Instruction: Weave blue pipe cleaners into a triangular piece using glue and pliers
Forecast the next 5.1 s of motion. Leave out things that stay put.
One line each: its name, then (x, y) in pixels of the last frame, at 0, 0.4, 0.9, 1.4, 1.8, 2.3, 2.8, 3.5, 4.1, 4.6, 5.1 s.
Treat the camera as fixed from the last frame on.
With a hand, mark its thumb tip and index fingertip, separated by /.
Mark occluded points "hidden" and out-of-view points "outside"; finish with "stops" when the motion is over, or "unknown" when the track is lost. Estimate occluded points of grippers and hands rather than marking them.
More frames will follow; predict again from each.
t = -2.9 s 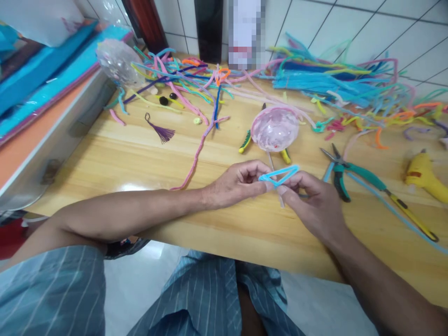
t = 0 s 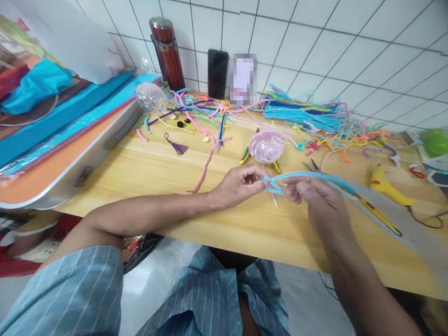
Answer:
blue pipe cleaner triangle with long tail: (275, 184) (275, 194) (273, 195) (271, 194) (270, 194) (265, 189) (268, 187) (270, 185) (269, 185) (270, 184) (273, 184)
left hand: (272, 183)/(265, 186) (276, 193)/(269, 195) (272, 195)/(268, 198) (273, 196)/(264, 198) (272, 195)/(262, 197) (269, 186)/(264, 189) (271, 184)/(267, 187) (270, 183)/(269, 189) (273, 180)/(265, 188) (273, 177)/(262, 188) (276, 189)/(268, 186)
right hand: (291, 183)/(283, 187) (275, 187)/(277, 189) (272, 188)/(276, 189) (272, 189)/(272, 186) (273, 189)/(272, 189) (269, 197)/(261, 191) (271, 207)/(267, 193) (273, 196)/(264, 185) (271, 197)/(261, 186) (267, 195)/(269, 193) (268, 195)/(271, 197)

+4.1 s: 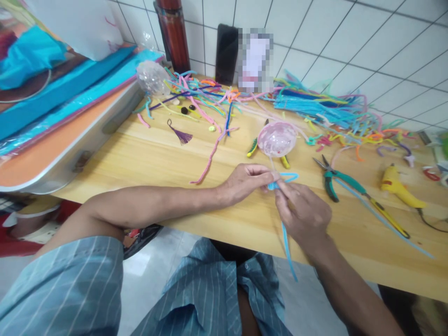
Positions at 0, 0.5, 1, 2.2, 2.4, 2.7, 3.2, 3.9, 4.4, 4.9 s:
blue pipe cleaner triangle with long tail: (280, 180) (281, 179) (284, 179) (279, 185) (278, 186) (273, 190) (272, 189) (277, 184) (283, 193) (280, 192)
left hand: (287, 175)/(276, 183) (287, 171)/(273, 182) (290, 185)/(278, 181) (287, 180)/(271, 187) (283, 179)/(271, 186) (282, 180)/(274, 185) (276, 178)/(270, 189) (288, 190)/(275, 186) (290, 201)/(280, 192) (284, 193)/(273, 193)
right hand: (280, 192)/(271, 180) (277, 190)/(279, 189) (277, 191)/(281, 193) (275, 189)/(276, 190) (286, 187)/(290, 176) (278, 192)/(271, 190) (275, 194)/(272, 189) (279, 187)/(278, 186) (287, 181)/(288, 181) (285, 184)/(286, 183)

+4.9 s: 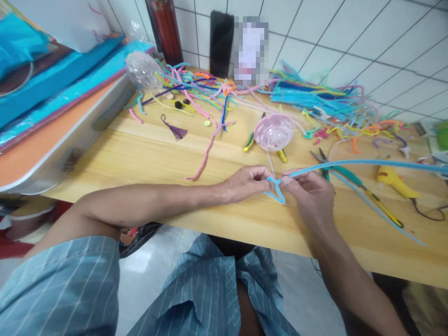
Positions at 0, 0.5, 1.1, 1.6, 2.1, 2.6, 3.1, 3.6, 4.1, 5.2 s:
blue pipe cleaner triangle with long tail: (277, 186) (276, 186) (273, 183) (272, 176) (272, 178) (276, 174) (273, 175) (275, 178) (277, 173) (273, 176)
left hand: (281, 187)/(270, 187) (287, 188)/(270, 186) (277, 183)/(268, 183) (280, 174)/(271, 174) (279, 171)/(276, 173) (282, 178)/(277, 177) (281, 177)/(274, 175) (281, 177)/(275, 175) (283, 174)/(275, 174) (278, 166)/(268, 175)
right hand: (282, 178)/(283, 177) (280, 178)/(282, 180) (280, 182)/(277, 180) (275, 188)/(267, 183) (277, 186)/(271, 180) (284, 179)/(280, 174) (280, 186)/(271, 177) (274, 184)/(277, 175) (275, 183)/(283, 174) (273, 183)/(275, 174)

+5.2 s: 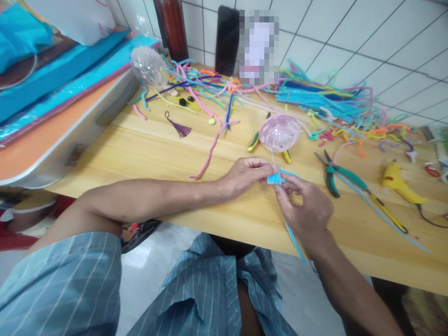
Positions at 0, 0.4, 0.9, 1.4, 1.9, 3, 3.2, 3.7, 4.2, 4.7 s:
left hand: (285, 167)/(273, 176) (284, 164)/(275, 174) (289, 175)/(281, 175) (287, 175)/(278, 174) (284, 173)/(276, 173) (285, 167)/(273, 175) (290, 176)/(274, 177) (290, 169)/(275, 181) (293, 178)/(277, 185) (290, 182)/(274, 183)
right hand: (278, 185)/(280, 175) (281, 182)/(285, 178) (277, 184)/(280, 186) (277, 185)/(282, 188) (273, 184)/(273, 181) (275, 182)/(277, 183) (274, 184)/(277, 185) (278, 187)/(276, 188) (278, 187)/(279, 188) (276, 186)/(280, 188)

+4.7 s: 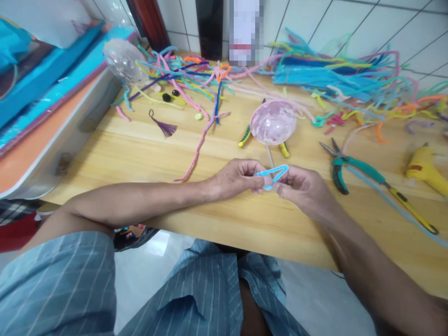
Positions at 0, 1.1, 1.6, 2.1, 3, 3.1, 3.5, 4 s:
left hand: (280, 182)/(266, 182) (273, 187)/(271, 172) (263, 189)/(272, 188) (275, 177)/(264, 175) (273, 177)/(269, 179) (273, 170)/(267, 175) (276, 168)/(268, 175) (278, 173)/(269, 176)
right hand: (266, 186)/(274, 186) (271, 184)/(271, 185) (269, 185)/(269, 186) (287, 172)/(284, 172) (269, 176)/(279, 173) (270, 177)/(278, 168) (266, 179)/(279, 169) (265, 180)/(278, 165)

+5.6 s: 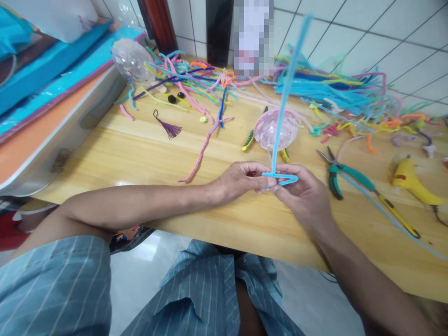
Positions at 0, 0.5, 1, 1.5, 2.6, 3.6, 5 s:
blue pipe cleaner triangle with long tail: (277, 178) (275, 187) (276, 189) (270, 186) (278, 179) (280, 179) (275, 179)
left hand: (284, 184)/(273, 181) (278, 189)/(271, 190) (273, 191)/(271, 193) (272, 181)/(270, 184) (281, 180)/(275, 180) (280, 184)/(277, 183) (281, 175)/(267, 184)
right hand: (267, 186)/(274, 170) (277, 180)/(278, 168) (276, 179)/(279, 177) (276, 188)/(270, 185) (277, 184)/(285, 170) (268, 188)/(276, 186) (273, 186)/(276, 193)

